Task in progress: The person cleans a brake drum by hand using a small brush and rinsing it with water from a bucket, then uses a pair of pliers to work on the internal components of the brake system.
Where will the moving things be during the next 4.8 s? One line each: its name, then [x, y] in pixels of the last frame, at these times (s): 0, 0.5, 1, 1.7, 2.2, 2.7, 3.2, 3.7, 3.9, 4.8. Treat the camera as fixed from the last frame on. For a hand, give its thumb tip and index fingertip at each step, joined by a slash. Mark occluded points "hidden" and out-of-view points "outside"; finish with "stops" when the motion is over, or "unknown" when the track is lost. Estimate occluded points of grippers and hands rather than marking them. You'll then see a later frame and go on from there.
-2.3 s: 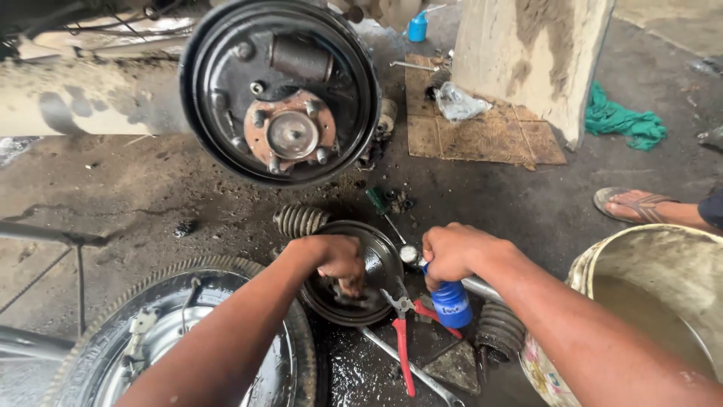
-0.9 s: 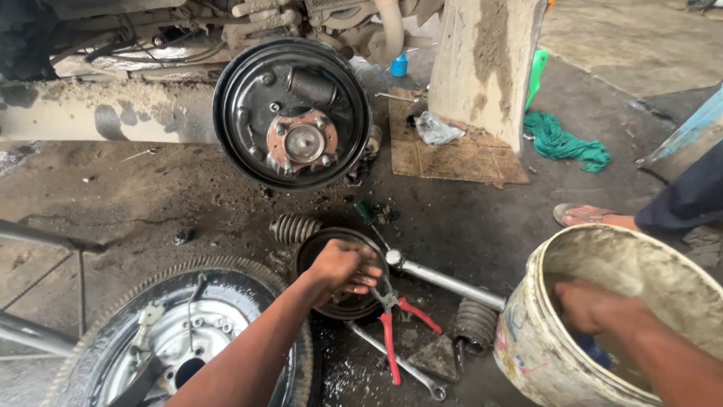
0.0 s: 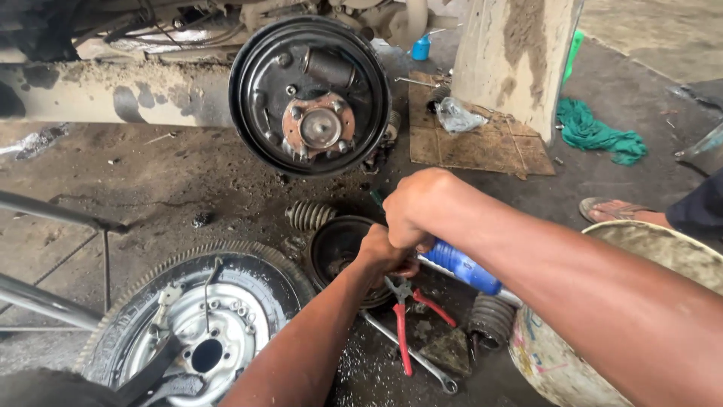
blue plastic bottle: [461, 266] [626, 296] [596, 310] [531, 341] stops
dark round brake drum: [351, 261] [350, 263] [348, 267] [348, 258] [348, 258] [348, 258] [348, 258] [348, 258] [341, 254] [262, 305]
wheel with tire and silver rim: [203, 348] [203, 348] [203, 348] [200, 357] [215, 361] [209, 356] outside outside outside outside
left hand: [417, 255]/[410, 262] [390, 256]/[380, 258] [372, 244]/[372, 239] [231, 289]/[257, 271] [218, 354]/[226, 338] [237, 387]/[241, 366] outside outside outside [229, 306]/[208, 293]
right hand: [419, 242]/[418, 235] [588, 265]/[605, 255] [387, 241]/[386, 231] [290, 288]/[314, 278] [264, 291]/[305, 239] [257, 315]/[306, 248] [171, 363]/[224, 316] [283, 286]/[299, 278] [328, 293]/[343, 258] [294, 357]/[280, 339]

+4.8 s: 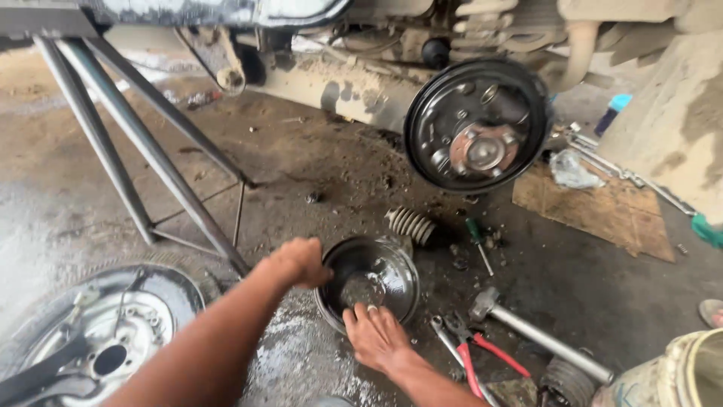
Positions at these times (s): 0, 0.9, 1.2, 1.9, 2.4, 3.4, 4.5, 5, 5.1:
dark round brake drum: [367, 285] [377, 291] [378, 298] [377, 300] [380, 301] [386, 291] [386, 297] [386, 288] [382, 296]
left hand: [332, 275]/[315, 258] [336, 274]/[336, 258] [342, 280]/[349, 263] [346, 274]/[349, 259] [350, 278]/[349, 259] [357, 267]/[352, 247] [357, 278]/[357, 256] [355, 274]/[354, 250] [357, 273]/[356, 250]
right hand: [365, 341]/[357, 320] [395, 327]/[390, 301] [350, 330]/[358, 300] [378, 362]/[370, 312] [384, 333]/[379, 320] [515, 370]/[536, 366] [355, 305]/[354, 298] [384, 318]/[382, 309] [397, 316]/[393, 309]

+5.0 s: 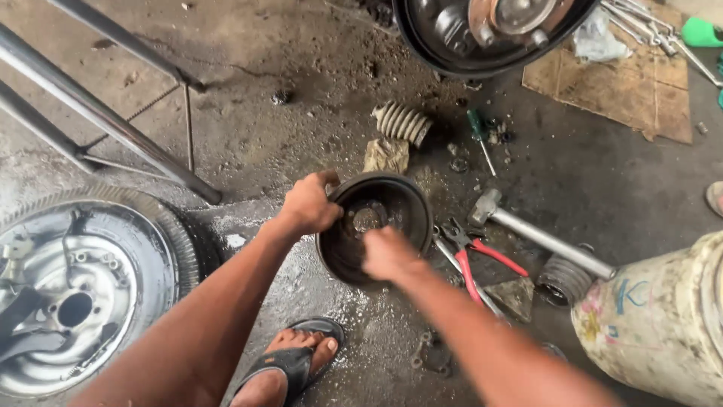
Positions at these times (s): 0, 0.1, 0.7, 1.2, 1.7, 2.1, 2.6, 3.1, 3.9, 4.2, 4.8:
dark round brake drum: [374, 230] [370, 239] [369, 232] [373, 234] [373, 235] [371, 235] [371, 244] [373, 228] [366, 212] [365, 217] [361, 214]
small scrubber: hidden hidden hidden hidden hidden hidden [344, 257] [359, 250] [372, 218] [377, 225] [372, 221]
left hand: [335, 214]/[332, 185] [338, 213]/[334, 185] [331, 210]/[333, 188] [336, 211]/[337, 183] [331, 214]/[337, 186] [333, 216]/[336, 188] [335, 222]/[336, 196] [321, 237]/[316, 213] [328, 204]/[337, 165] [329, 220]/[327, 190] [320, 215]/[322, 185]
right hand: [373, 256]/[370, 247] [387, 253]/[382, 246] [364, 263]/[366, 255] [390, 242]/[389, 239] [362, 250]/[355, 244] [345, 232]/[343, 229] [347, 266]/[343, 246] [367, 257]/[362, 249] [374, 235]/[371, 218] [384, 246]/[381, 211] [392, 239]/[377, 231]

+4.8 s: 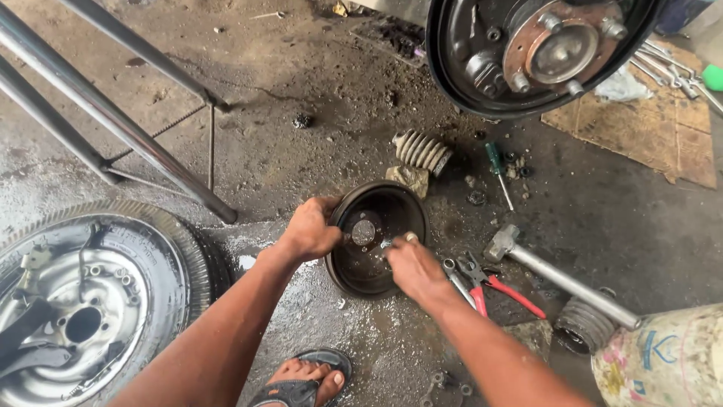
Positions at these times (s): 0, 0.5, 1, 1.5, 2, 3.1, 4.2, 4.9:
small scrubber: [386, 244] [385, 248] [363, 270] [353, 266] hidden [362, 269] hidden [382, 250]
left hand: [336, 237]/[339, 207] [337, 235]/[337, 202] [337, 235]/[338, 204] [337, 230]/[340, 199] [335, 229]/[344, 198] stops
right hand: [406, 264]/[391, 254] [398, 258]/[387, 252] [369, 274]/[356, 264] [366, 273]/[356, 260] [391, 263]/[383, 251] [373, 269]/[365, 262] [372, 270]/[365, 259] [383, 267]/[379, 262]

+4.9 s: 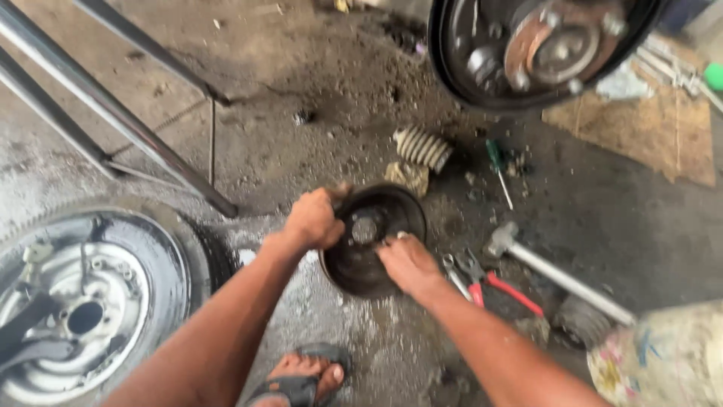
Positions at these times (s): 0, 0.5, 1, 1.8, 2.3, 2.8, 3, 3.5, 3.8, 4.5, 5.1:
red-handled pliers: [483, 285] [483, 285] [483, 285] [473, 294] [389, 310] hidden hidden hidden hidden hidden hidden
small scrubber: [382, 244] [360, 258] [356, 255] hidden hidden hidden hidden hidden hidden hidden hidden
left hand: [332, 221]/[343, 187] [338, 219]/[350, 183] [342, 219]/[353, 186] [338, 217]/[352, 175] [341, 212]/[355, 173] [336, 216]/[352, 178] [338, 219]/[349, 179] [330, 214]/[349, 174] [330, 212]/[348, 174] [336, 212]/[351, 172] [342, 212]/[360, 170]
right hand: [383, 261]/[379, 256] [365, 268]/[360, 261] [364, 268]/[360, 258] [469, 306]/[485, 305] [390, 316]/[410, 299] [329, 291]/[324, 277] [394, 259]/[379, 245] [377, 254]/[367, 240] [360, 262]/[355, 246] [380, 247]/[376, 246] [380, 260]/[373, 249]

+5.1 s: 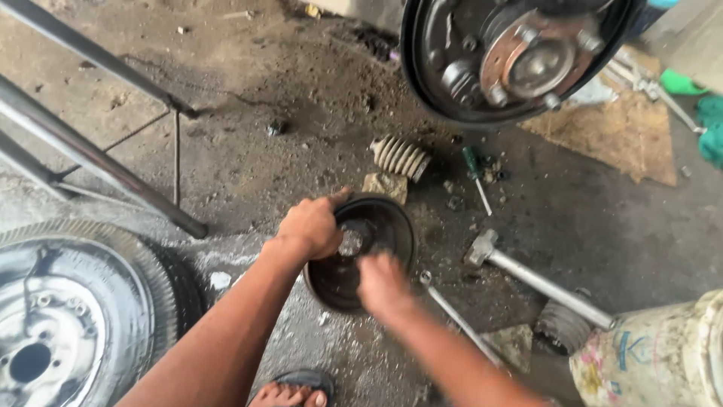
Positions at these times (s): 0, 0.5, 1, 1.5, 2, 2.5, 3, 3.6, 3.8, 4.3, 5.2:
dark round brake drum: [358, 252] [360, 259] [355, 256] [348, 266] [355, 264] [358, 263] [359, 261] [367, 265] [355, 257] [364, 255] [338, 255]
left hand: [330, 232]/[348, 189] [329, 235]/[344, 191] [315, 287]/[299, 227] [318, 239]/[332, 204] [330, 233]/[340, 202] [337, 231]/[346, 200] [335, 239]/[346, 205] [343, 246]/[345, 200] [328, 247]/[339, 210] [329, 259]/[313, 207] [302, 249]/[295, 213]
right hand: [369, 278]/[362, 266] [354, 287]/[351, 268] [360, 283]/[348, 277] [372, 276]/[365, 272] [366, 287]/[354, 274] [372, 269]/[367, 264] [367, 294]/[354, 288] [358, 296]/[348, 289] [377, 286]/[365, 282] [388, 277]/[376, 275] [356, 267]/[350, 265]

